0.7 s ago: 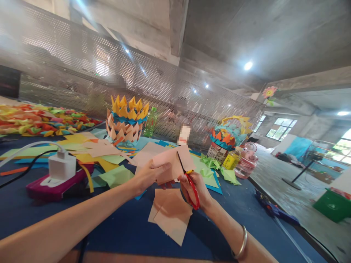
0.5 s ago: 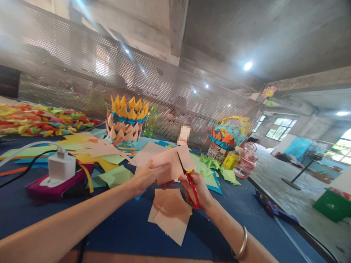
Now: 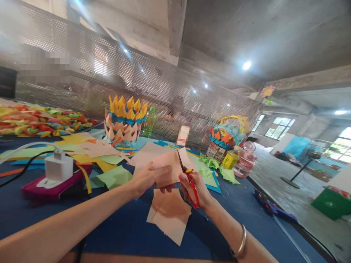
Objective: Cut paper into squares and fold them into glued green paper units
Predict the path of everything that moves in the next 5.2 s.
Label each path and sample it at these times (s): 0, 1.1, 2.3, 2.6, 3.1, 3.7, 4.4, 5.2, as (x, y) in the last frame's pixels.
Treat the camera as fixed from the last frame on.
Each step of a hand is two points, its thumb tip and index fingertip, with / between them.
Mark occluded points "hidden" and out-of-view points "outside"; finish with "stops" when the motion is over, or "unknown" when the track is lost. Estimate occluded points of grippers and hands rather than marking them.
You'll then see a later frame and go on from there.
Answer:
red and yellow scissors: (189, 181) (190, 181) (194, 178) (205, 188) (207, 195) (208, 203) stops
peach paper square: (166, 168) (168, 170) (165, 164) (163, 163) (161, 162) (165, 170) (166, 172) (174, 211)
peach paper square: (186, 160) (188, 163) (180, 182) (183, 182) (183, 184) (167, 139) (170, 146) (193, 161)
left hand: (174, 166)/(176, 178) (176, 168)/(176, 183) (172, 164)/(172, 175) (172, 163)/(169, 173) (169, 160)/(167, 170) (168, 169)/(168, 176) (173, 171)/(166, 181) (174, 203)/(156, 204)
right hand: (178, 174)/(187, 196) (180, 173)/(183, 189) (188, 168)/(190, 186) (202, 185)/(204, 184) (182, 187)/(184, 184) (175, 145)/(177, 151) (169, 145)/(168, 146) (199, 158)/(199, 162)

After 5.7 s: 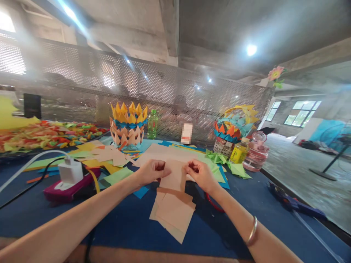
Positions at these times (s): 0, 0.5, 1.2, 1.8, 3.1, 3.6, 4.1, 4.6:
peach paper square: (174, 175) (157, 148) (161, 157) (157, 170) (160, 163) stops
long peach paper strip: (163, 172) (163, 172) (184, 159) (181, 160) (170, 167) stops
left hand: (173, 171)/(170, 171) (158, 148)/(153, 153) (160, 152)/(157, 152) (162, 160)/(161, 155) (163, 162)/(162, 157) (165, 160)/(164, 160) stops
right hand: (186, 165)/(186, 168) (175, 179)/(183, 163) (195, 157)/(197, 160) (195, 158)/(196, 159) (189, 168)/(189, 171) (190, 168)/(194, 173) (190, 168)/(198, 174) (195, 159)/(198, 151)

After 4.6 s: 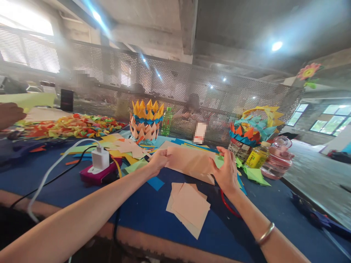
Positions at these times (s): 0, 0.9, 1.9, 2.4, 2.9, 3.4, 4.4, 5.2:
red and yellow scissors: (229, 205) (229, 205) (229, 205) (229, 205) (229, 205) (229, 205) hidden (229, 198)
long peach paper strip: (190, 162) (190, 160) (190, 160) (188, 159) (196, 156) (204, 154) (200, 153) (190, 147)
right hand: (211, 158)/(214, 150) (188, 165)/(189, 170) (189, 164)/(189, 170) (189, 163)/(191, 167) (190, 159)/(187, 165) (190, 163)/(191, 164) (194, 163)/(196, 168) (219, 191)/(220, 184)

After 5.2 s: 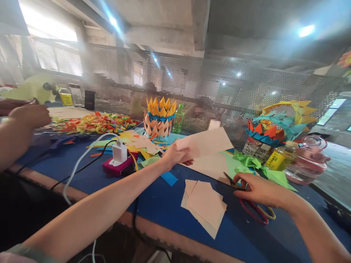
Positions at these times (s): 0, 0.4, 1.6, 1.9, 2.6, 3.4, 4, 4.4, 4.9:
red and yellow scissors: (250, 199) (250, 199) (238, 181) (240, 181) (239, 182) (237, 183) (234, 182) (234, 182) (237, 184)
peach paper square: (188, 147) (187, 147) (185, 143) (189, 147) (192, 150) (192, 151) (193, 150) (192, 150) (196, 154)
long peach paper strip: (204, 143) (204, 143) (203, 135) (207, 139) (211, 141) (210, 142) (210, 142) (210, 142) (214, 148)
left hand: (194, 149)/(191, 153) (191, 149)/(191, 151) (197, 144)/(193, 147) (202, 149)/(198, 148) (205, 151)/(200, 148) (204, 151)/(200, 150) (205, 151)/(199, 150) (204, 151)/(200, 151) (206, 155)/(204, 156)
right hand: (236, 190)/(235, 184) (248, 199)/(242, 187) (220, 172)/(220, 179) (219, 170)/(220, 178) (218, 171)/(220, 180) (215, 172)/(220, 182) (212, 172)/(217, 178) (212, 174)/(220, 179) (214, 172)/(220, 180)

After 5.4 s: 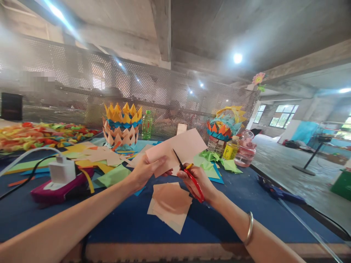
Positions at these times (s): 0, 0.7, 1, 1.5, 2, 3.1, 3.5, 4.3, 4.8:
peach paper square: (161, 159) (159, 158) (161, 160) (162, 160) (161, 160) (162, 161) (161, 159) (166, 164) (166, 165)
long peach paper strip: (177, 150) (172, 153) (171, 155) (178, 153) (176, 154) (170, 158) (167, 157) (174, 160) (177, 160)
left hand: (170, 158)/(169, 161) (169, 157)/(169, 159) (171, 158)/(173, 159) (171, 159)/(172, 163) (171, 159)/(171, 165) (170, 159)/(170, 163) (170, 158)/(170, 162) (175, 164)/(175, 167) (176, 165)/(177, 167)

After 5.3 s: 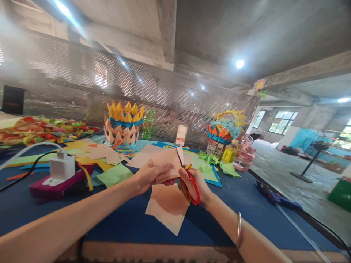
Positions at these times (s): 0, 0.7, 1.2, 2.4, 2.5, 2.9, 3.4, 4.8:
red and yellow scissors: (188, 180) (188, 180) (188, 180) (190, 179) (192, 178) (202, 171) (206, 194) (206, 194)
peach paper square: (166, 165) (167, 165) (167, 165) (167, 166) (166, 165) (156, 156) (157, 157) (165, 177)
long peach paper strip: (172, 164) (173, 164) (173, 165) (173, 164) (171, 164) (158, 156) (159, 158) (166, 178)
peach paper piece: hidden hidden hidden hidden hidden (174, 185) (178, 182) (182, 158)
left hand: (176, 166)/(176, 171) (176, 166)/(176, 173) (177, 166)/(177, 175) (175, 167)/(176, 174) (173, 164)/(173, 169) (164, 156)/(163, 158) (167, 157)/(164, 162) (175, 169)/(166, 185)
right hand: (179, 168)/(182, 190) (180, 168)/(185, 193) (180, 168)/(186, 192) (180, 166)/(187, 188) (182, 164)/(188, 187) (189, 163)/(196, 174) (185, 169)/(180, 167) (185, 157)/(187, 160)

